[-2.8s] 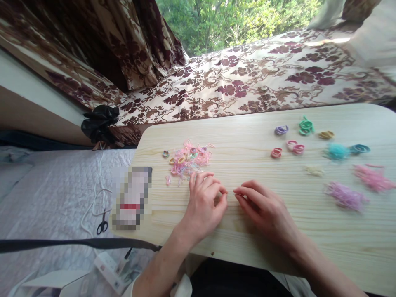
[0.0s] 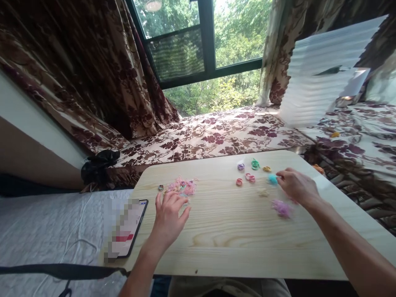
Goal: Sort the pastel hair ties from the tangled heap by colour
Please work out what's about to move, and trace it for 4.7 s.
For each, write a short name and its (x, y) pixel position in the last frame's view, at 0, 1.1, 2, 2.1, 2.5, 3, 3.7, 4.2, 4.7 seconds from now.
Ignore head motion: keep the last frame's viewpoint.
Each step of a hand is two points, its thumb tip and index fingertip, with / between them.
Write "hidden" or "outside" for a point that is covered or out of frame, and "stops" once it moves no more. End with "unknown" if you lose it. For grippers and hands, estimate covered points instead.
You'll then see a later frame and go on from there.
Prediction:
tiny pink elastic band: hidden hidden hidden hidden hidden hidden (198, 207) (207, 207) (209, 209)
left hand: (186, 205)/(189, 202) (170, 210)/(176, 208) (177, 206)/(178, 208) (177, 206)/(178, 209) (174, 206)/(176, 209) (173, 203)/(175, 206) (194, 205)/(197, 210) (202, 208)/(205, 211) (201, 207)/(204, 212)
right hand: (278, 174)/(276, 177) (214, 204)/(211, 202) (214, 204)/(211, 204) (214, 204)/(211, 204) (214, 204)/(211, 204) (214, 204)/(211, 204) (214, 206)/(210, 205) (212, 210)/(209, 210) (212, 209)/(210, 212)

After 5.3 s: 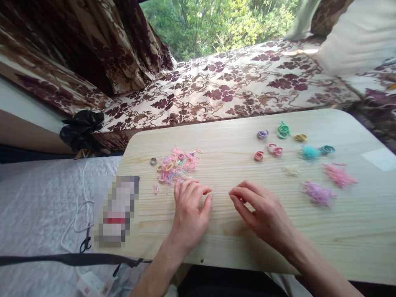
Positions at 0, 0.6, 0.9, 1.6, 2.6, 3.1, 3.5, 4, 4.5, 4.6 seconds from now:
tiny pink elastic band: (229, 194) (361, 187) (357, 181) hidden hidden hidden hidden hidden hidden hidden
tiny teal elastic band: hidden hidden hidden hidden hidden hidden (185, 192) (209, 199) (218, 201) (223, 200)
left hand: (208, 194)/(212, 195) (214, 197)/(219, 198) (210, 197)/(215, 197) (177, 192)/(182, 193) (172, 193)/(178, 192) (170, 191)/(174, 195) (180, 195)/(183, 200) (202, 198)/(207, 203) (210, 199)/(215, 203) (209, 198)/(216, 200)
right hand: (234, 195)/(231, 200) (370, 190)/(363, 191) (365, 182)/(359, 181) (229, 201)/(224, 202) (217, 202)/(215, 200) (217, 201)/(215, 199) (218, 201)/(215, 200) (220, 202)/(215, 201) (225, 201)/(221, 203) (230, 202)/(226, 204)

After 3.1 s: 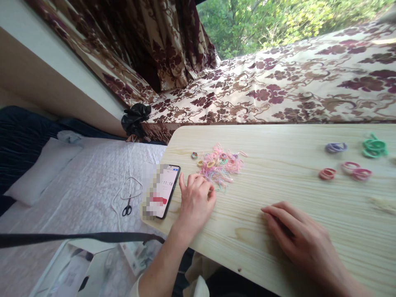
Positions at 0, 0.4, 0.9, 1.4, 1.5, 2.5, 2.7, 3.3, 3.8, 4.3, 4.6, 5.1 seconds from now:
tiny teal elastic band: hidden (226, 194) (256, 209) (270, 215) (277, 216) outside hidden hidden hidden hidden hidden hidden
tiny teal elastic band: hidden hidden hidden hidden hidden hidden hidden (226, 188) (226, 189) (236, 195) (244, 199) (258, 207)
left hand: (210, 189)/(213, 194) (220, 195)/(224, 202) (248, 206)/(254, 213) (259, 210)/(266, 216) (258, 209)/(267, 213) (239, 202)/(247, 199) (219, 194)/(226, 193) (222, 196)/(228, 198) (223, 191)/(226, 194) (221, 188)/(224, 196) (233, 196)/(236, 204) (249, 205)/(256, 214)
right hand: (266, 215)/(262, 211) (268, 215)/(263, 213) (271, 216)/(263, 213) (279, 218)/(273, 219) (287, 221)/(281, 222) outside outside/(390, 203) (273, 212)/(267, 208) (273, 212)/(267, 207) (273, 212)/(267, 207) stops

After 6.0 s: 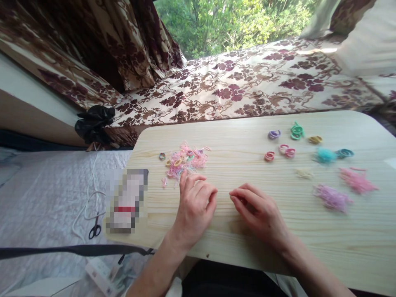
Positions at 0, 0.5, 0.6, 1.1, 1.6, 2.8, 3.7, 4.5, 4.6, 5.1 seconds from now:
tiny teal elastic band: (230, 194) (285, 175) (316, 162) (338, 153) hidden hidden hidden hidden hidden hidden
tiny teal elastic band: hidden hidden hidden hidden hidden hidden hidden (225, 197) (227, 197) (233, 198)
left hand: (212, 190)/(218, 195) (205, 190)/(211, 191) (205, 191)/(211, 191) (201, 192)/(206, 192) (184, 186)/(189, 186) (180, 187)/(184, 187) (188, 187)/(192, 191) (219, 198)/(222, 202) (218, 197)/(222, 202) (208, 194)/(215, 190)
right hand: (234, 196)/(229, 198) (291, 179)/(287, 179) (319, 165)/(314, 166) (340, 150)/(337, 153) (290, 177)/(286, 172) (232, 199)/(226, 195) (232, 199)/(227, 196) (233, 198)/(228, 198) (233, 198)/(229, 200) (239, 199)/(234, 201)

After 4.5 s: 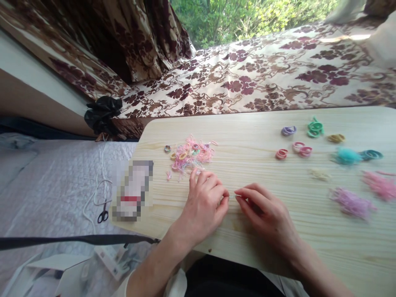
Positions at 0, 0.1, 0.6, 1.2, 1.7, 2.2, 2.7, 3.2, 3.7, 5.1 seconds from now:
grey hair tie: (167, 148) (167, 148) (167, 148) (167, 148) (167, 148) (167, 148) (167, 148) (167, 148) (168, 149) (231, 190)
tiny teal elastic band: (231, 194) (234, 194) (240, 195) (372, 157) (375, 154) hidden hidden hidden hidden hidden
left hand: (225, 194)/(228, 199) (224, 193)/(227, 198) (214, 190)/(221, 186) (216, 192)/(223, 189) (214, 191)/(220, 188) (202, 187)/(208, 187) (164, 174)/(170, 174) (163, 148)/(167, 150) (167, 150)/(171, 153) (222, 183)/(229, 186)
right hand: (240, 196)/(235, 195) (240, 196)/(236, 197) (246, 197)/(241, 199) (379, 159)/(373, 160) (378, 158)/(370, 156) (227, 199)/(224, 194) (225, 194)/(222, 190) (226, 195)/(223, 191) (226, 193)/(223, 191) (236, 187)/(232, 191)

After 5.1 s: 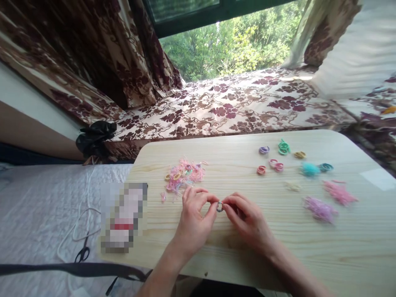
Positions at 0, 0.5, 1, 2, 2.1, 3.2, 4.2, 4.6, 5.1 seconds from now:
grey hair tie: (220, 206) (288, 186) (314, 150) (302, 152) stops
left hand: (213, 200)/(218, 203) (204, 197)/(208, 196) (199, 197)/(203, 196) (183, 205)/(191, 199) (183, 203)/(191, 195) (179, 192)/(183, 193) (201, 196)/(206, 198) (211, 201)/(217, 204) (206, 203)/(213, 201)
right hand: (225, 203)/(222, 208) (291, 180)/(290, 184) (313, 146)/(317, 144) (222, 203)/(217, 203) (223, 204)/(218, 204) (222, 204)/(217, 204) (224, 204)/(218, 202) (223, 206)/(219, 202) (226, 202)/(223, 203)

